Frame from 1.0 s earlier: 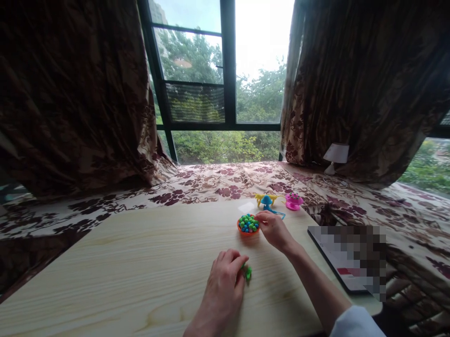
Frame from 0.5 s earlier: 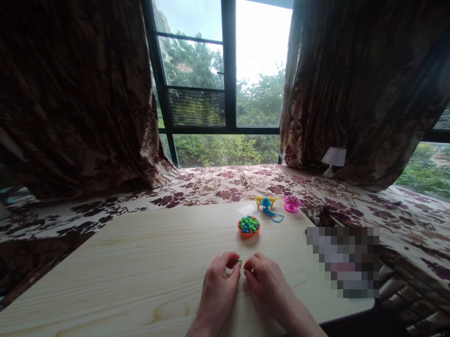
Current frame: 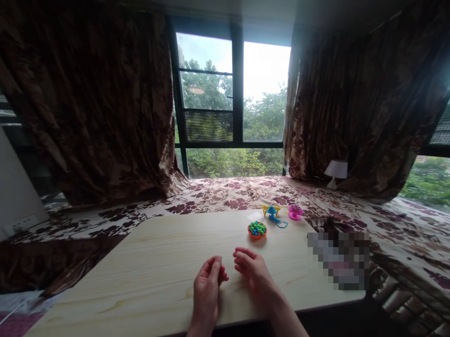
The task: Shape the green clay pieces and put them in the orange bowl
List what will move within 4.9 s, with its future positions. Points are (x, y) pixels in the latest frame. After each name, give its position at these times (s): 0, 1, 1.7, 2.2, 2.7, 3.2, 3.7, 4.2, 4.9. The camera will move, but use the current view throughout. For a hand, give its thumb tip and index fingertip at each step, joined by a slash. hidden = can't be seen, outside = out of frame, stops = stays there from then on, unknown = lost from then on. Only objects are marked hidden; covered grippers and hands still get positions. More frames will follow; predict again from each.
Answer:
left hand: (222, 260)/(221, 258) (208, 258)/(218, 243) (207, 256)/(218, 240) (210, 262)/(215, 246) (206, 266)/(219, 247) (205, 267)/(216, 246) (208, 264)/(220, 245) (215, 260)/(225, 241) (205, 265)/(218, 247)
right hand: (238, 253)/(236, 251) (205, 283)/(203, 264) (213, 272)/(211, 248) (207, 289)/(207, 261) (202, 292)/(206, 259) (208, 272)/(210, 247) (211, 260)/(210, 241) (216, 256)/(214, 240) (203, 288)/(203, 260)

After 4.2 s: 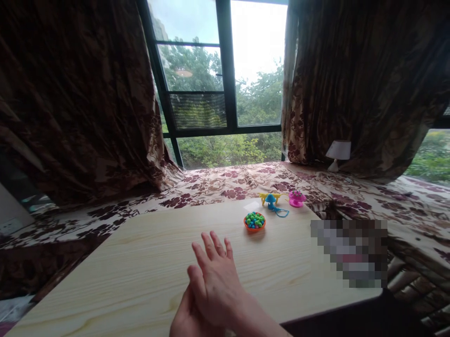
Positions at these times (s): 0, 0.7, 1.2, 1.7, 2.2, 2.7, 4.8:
green clay piece: hidden hidden hidden hidden (211, 292) (211, 281) hidden
left hand: (194, 274)/(209, 247) (181, 283)/(200, 254) (189, 286)/(210, 260) unknown
right hand: (193, 271)/(193, 246) (173, 320)/(176, 277) (177, 307)/(181, 269) (185, 290)/(184, 266) (209, 270)/(207, 284) (214, 266)/(211, 275) (164, 329)/(165, 284)

